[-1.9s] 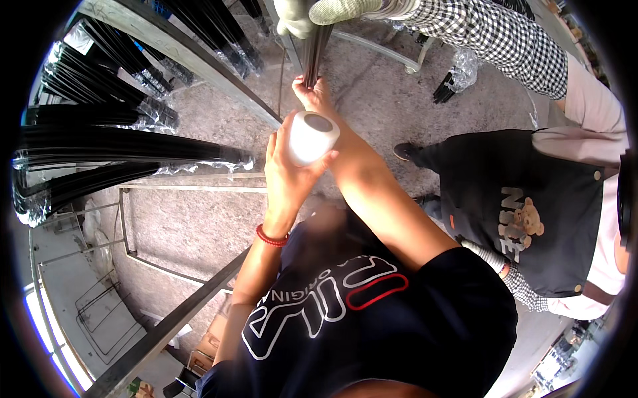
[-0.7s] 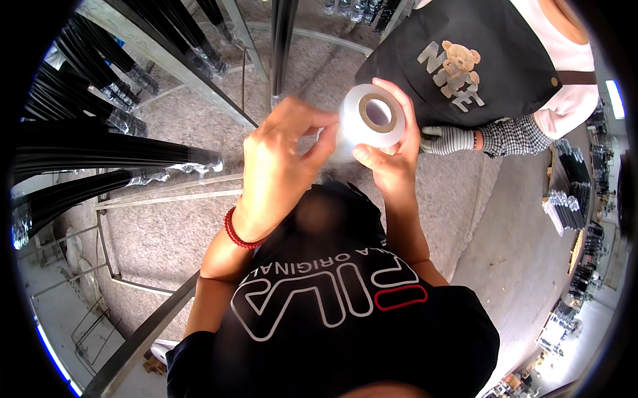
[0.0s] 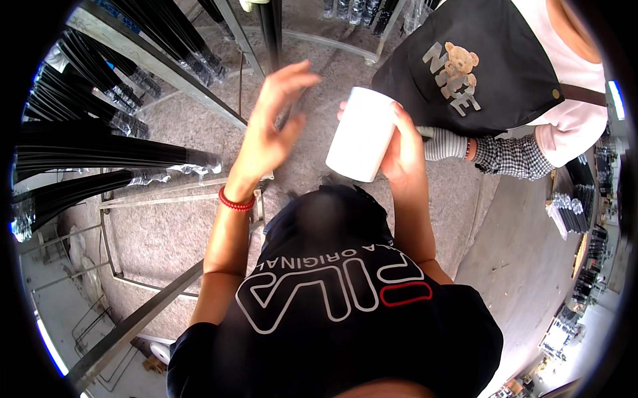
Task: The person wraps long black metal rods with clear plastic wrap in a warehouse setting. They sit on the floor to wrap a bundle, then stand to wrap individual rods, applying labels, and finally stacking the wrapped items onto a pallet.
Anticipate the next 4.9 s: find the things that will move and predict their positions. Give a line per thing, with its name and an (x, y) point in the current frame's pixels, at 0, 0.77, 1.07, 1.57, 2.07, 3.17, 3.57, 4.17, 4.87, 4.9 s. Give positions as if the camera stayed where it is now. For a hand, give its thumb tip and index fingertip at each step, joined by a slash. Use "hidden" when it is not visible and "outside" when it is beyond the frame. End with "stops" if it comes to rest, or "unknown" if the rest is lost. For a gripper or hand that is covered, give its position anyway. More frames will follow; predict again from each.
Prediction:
roll of clear plastic wrap: (362, 134) (310, 127) (313, 126) (326, 129) (330, 122) (294, 132) (292, 131) (319, 149) (334, 139) (335, 139)
bundle of bent black metal rods: (271, 35) (271, 35) (271, 35) (271, 35) (271, 35) (271, 35) (340, 85) (323, 104) (303, 107) (303, 107)
left hand: (308, 119)/(322, 101) (296, 122)/(297, 118) (302, 127)/(304, 122) (298, 133)/(296, 131) (299, 119)/(301, 122) (302, 136)/(293, 125) (296, 132)/(288, 124) (323, 157)/(319, 141) (316, 134)/(297, 123) (317, 134)/(302, 122)
right hand: (389, 107)/(360, 94) (320, 126)/(311, 117) (315, 125)/(309, 119) (330, 126)/(322, 119) (333, 119)/(330, 109) (333, 166)/(330, 165) (313, 134)/(309, 129) (303, 142)/(303, 140) (335, 149)/(329, 135) (337, 147)/(331, 132)

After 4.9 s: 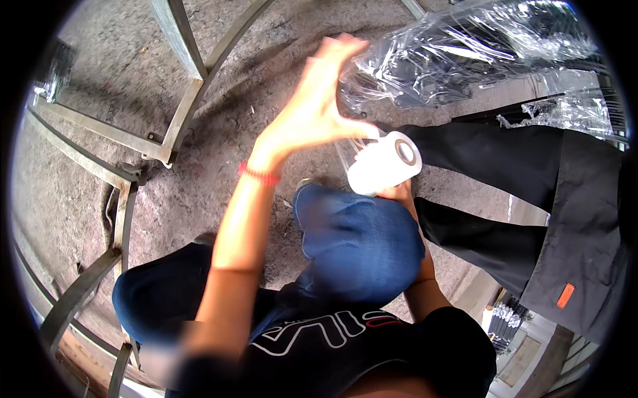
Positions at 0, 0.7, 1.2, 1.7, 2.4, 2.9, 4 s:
roll of clear plastic wrap: (385, 163) (222, 119) (254, 190) (381, 201) (267, 130) (274, 145) (205, 86)
left hand: (370, 120)/(350, 53) (251, 143)/(215, 114) (277, 233)/(239, 163) (304, 79)/(325, 96) (302, 157)/(232, 118) (246, 145)/(250, 119) (168, 121)/(219, 102)
right hand: (380, 187)/(382, 139) (299, 117)/(302, 83) (353, 163)/(343, 131) (374, 245)/(380, 140) (278, 131)/(270, 120) (284, 101)/(272, 90) (234, 94)/(202, 76)

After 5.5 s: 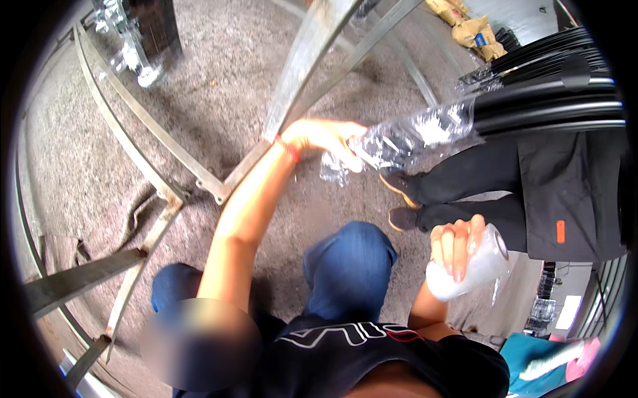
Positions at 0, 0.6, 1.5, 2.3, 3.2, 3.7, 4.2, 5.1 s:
left hand: (356, 176)/(382, 157) (602, 190)/(601, 139) unknown

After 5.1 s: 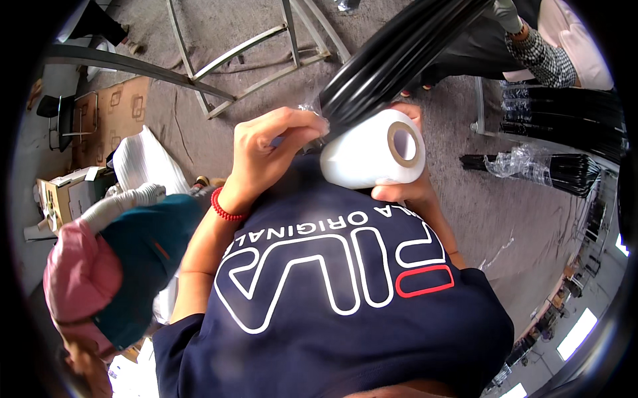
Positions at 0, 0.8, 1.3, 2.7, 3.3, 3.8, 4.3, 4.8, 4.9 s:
roll of clear plastic wrap: (373, 149) (331, 156) (270, 158) (423, 104) (197, 243) (181, 270) (206, 233) (227, 181) (220, 183)
bundle of bent black metal rods: (399, 55) (399, 55) (389, 17) (348, 19) (315, 51) (255, 126) (319, 95) (296, 91) (286, 94)
left hand: (321, 142)/(318, 123) (315, 174)/(305, 120) (295, 157)/(231, 142) (309, 87)/(277, 36) (238, 217)/(229, 146) (168, 286)/(198, 185) (180, 250)/(229, 196) (197, 176)/(233, 163) (198, 193)/(231, 156)
right hand: (375, 190)/(384, 109) (338, 99)/(283, 96) (334, 110)/(323, 105) (433, 119)/(394, 73) (206, 284)/(180, 209) (154, 292)/(170, 236) (342, 156)/(285, 142) (266, 158)/(253, 140) (256, 154)/(242, 138)

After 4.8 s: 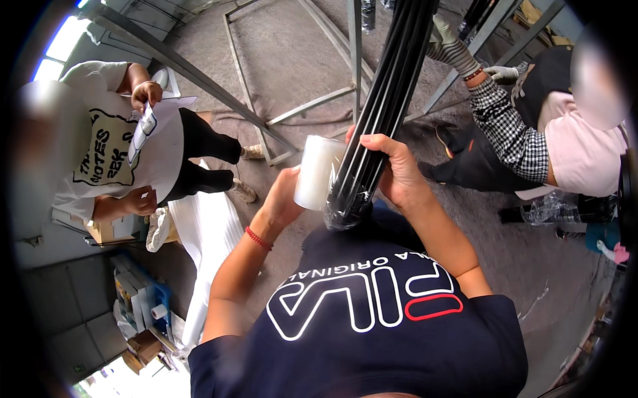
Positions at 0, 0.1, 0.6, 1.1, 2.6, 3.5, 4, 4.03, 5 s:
roll of clear plastic wrap: (320, 173) (316, 171) (342, 177) (366, 182) (362, 156) (383, 78) (337, 67) (338, 67) (361, 51)
bundle of bent black metal rods: (384, 104) (377, 106) (372, 119) (364, 107) (359, 116) stops
left hand: (298, 163)/(325, 162) (303, 169)/(324, 158) (334, 171)/(339, 156) (367, 147)/(344, 87) (328, 146)/(337, 146) (369, 97)/(380, 94) (319, 80)/(338, 88) (320, 81)/(340, 89) (328, 41)/(356, 42)
right hand: (367, 140)/(353, 134) (360, 137)/(345, 133) (362, 165)/(346, 145) (369, 157)/(357, 152) (376, 139)/(352, 134) (383, 41)/(381, 62) (342, 44)/(348, 41) (342, 48)/(349, 44) unknown

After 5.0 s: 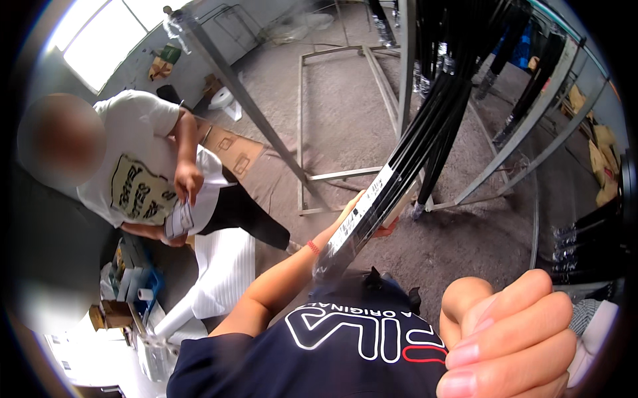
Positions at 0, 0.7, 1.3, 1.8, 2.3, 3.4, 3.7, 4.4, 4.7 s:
roll of clear plastic wrap: (394, 207) (388, 135) (406, 84) (371, 77) hidden hidden (497, 203) (417, 204) (503, 204)
bundle of bent black metal rods: (389, 184) (389, 184) (389, 184) (389, 184) (384, 165) (445, 180) (434, 202) (416, 239) (410, 238)
left hand: (366, 186)/(394, 195) (355, 101)/(356, 103) (372, 83)/(370, 85) (354, 66)/(369, 75) (382, 124)/(384, 121) (465, 117)/(502, 127) (473, 146)/(498, 156) (466, 175)/(485, 181) (458, 170)/(476, 176)
right hand: (431, 388)/(479, 366) (395, 119)/(383, 123) (417, 61)/(404, 78) (385, 38)/(392, 57) (419, 73)/(414, 75) (483, 176)/(502, 180) (486, 191)/(492, 203) (421, 189)/(419, 194) (488, 185)/(496, 189)

